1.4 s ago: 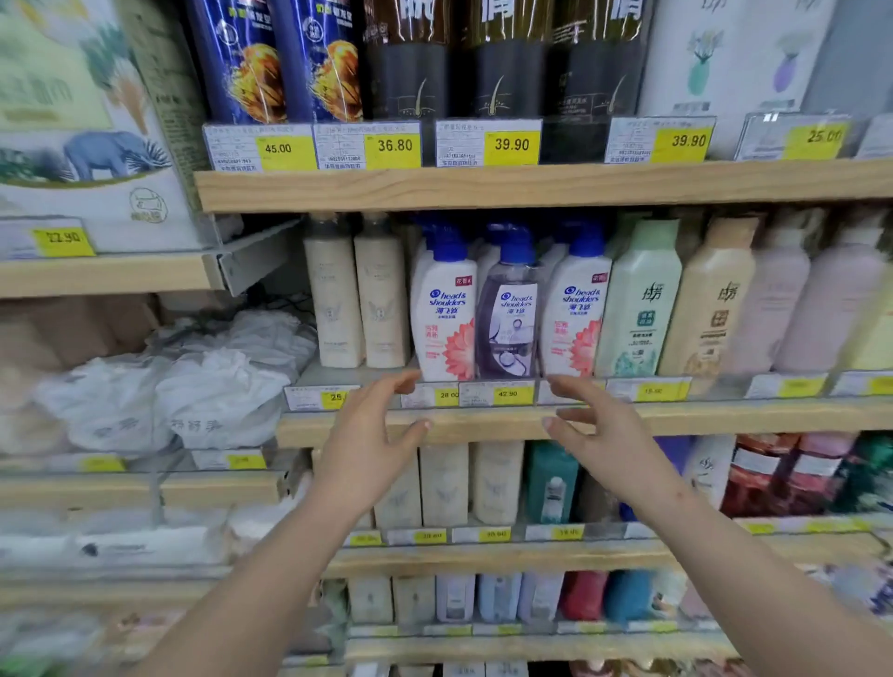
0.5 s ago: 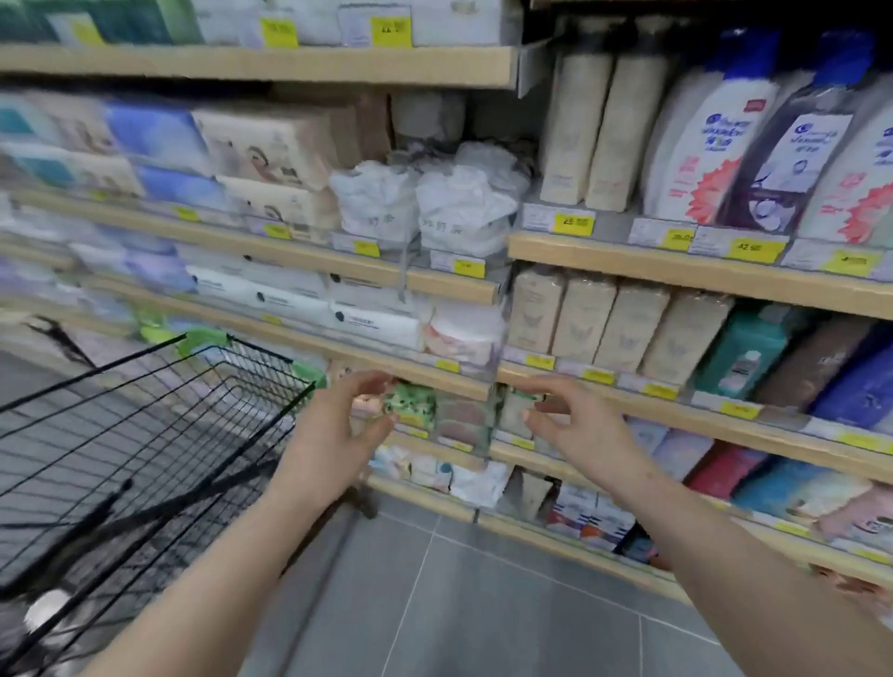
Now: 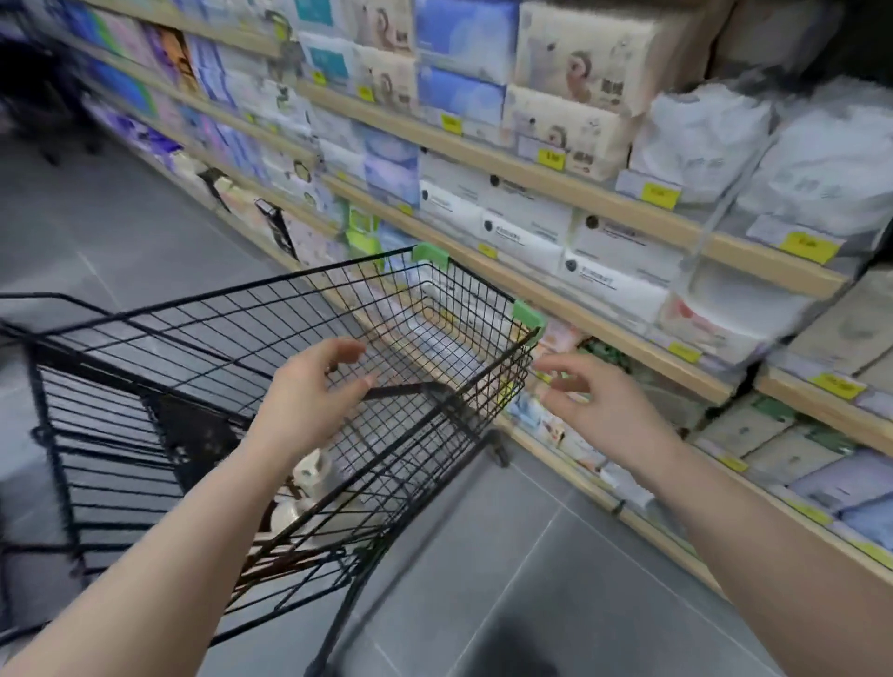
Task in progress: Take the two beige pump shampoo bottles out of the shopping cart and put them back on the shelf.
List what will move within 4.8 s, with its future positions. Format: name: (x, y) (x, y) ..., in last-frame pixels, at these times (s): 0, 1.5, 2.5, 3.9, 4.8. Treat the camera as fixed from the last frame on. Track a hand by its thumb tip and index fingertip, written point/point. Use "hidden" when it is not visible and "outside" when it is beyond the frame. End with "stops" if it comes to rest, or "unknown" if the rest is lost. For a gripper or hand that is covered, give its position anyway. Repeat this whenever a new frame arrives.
beige pump shampoo bottle: (324, 489) (324, 485) (312, 444) (322, 438) (392, 313)
beige pump shampoo bottle: (304, 525) (310, 533) (365, 446) (376, 391) (444, 296)
left hand: (375, 366)/(370, 335) (297, 471)/(333, 449) (311, 439)/(305, 415) (331, 429)/(300, 415) (420, 233)/(434, 253)
right hand: (529, 385)/(517, 359) (322, 504)/(304, 492) (345, 441)/(332, 435) (372, 394)/(374, 366) (493, 234)/(453, 253)

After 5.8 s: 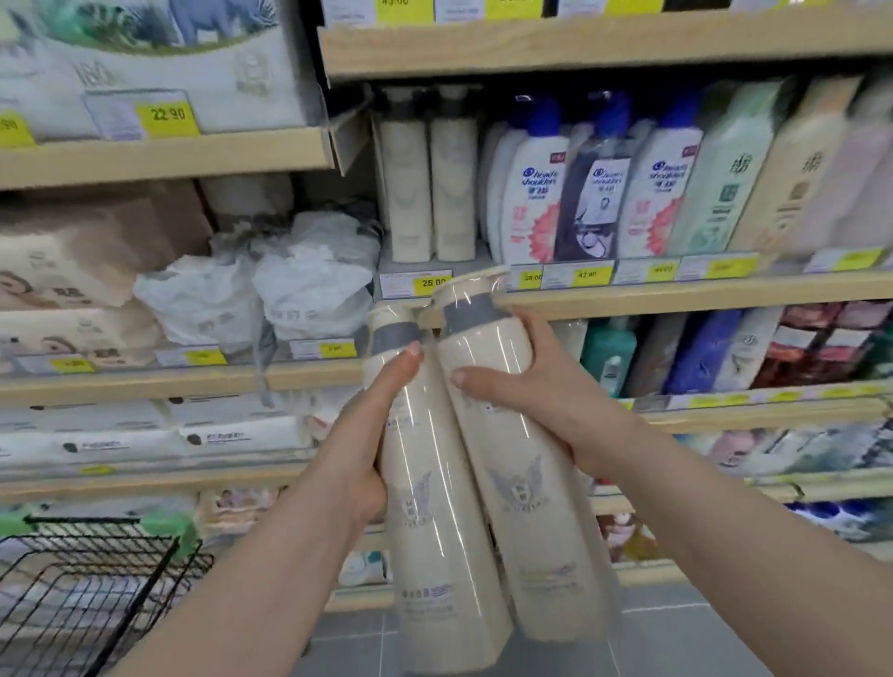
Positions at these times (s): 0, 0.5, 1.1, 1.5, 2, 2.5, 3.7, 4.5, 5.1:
beige pump shampoo bottle: (430, 503) (447, 304) (521, 179) (460, 129) (400, 134) (411, 172) (412, 207) (412, 206) (407, 197)
beige pump shampoo bottle: (527, 468) (534, 300) (604, 183) (568, 119) (471, 119) (471, 172) (466, 193) stops
left hand: (436, 349)/(461, 366) (483, 209)/(483, 207) (549, 155)/(507, 108) (487, 148)/(451, 76) (423, 175)/(402, 104) (432, 199)/(410, 141) (431, 269)/(401, 213) (430, 269)/(400, 219) (431, 267)/(402, 212)
right hand: (443, 375)/(477, 305) (504, 236)/(534, 193) (591, 187)/(593, 105) (570, 162)/(574, 63) (462, 182)/(468, 92) (458, 222)/(477, 150) (444, 242)/(490, 180) (458, 243)/(492, 186) (478, 262)/(489, 219)

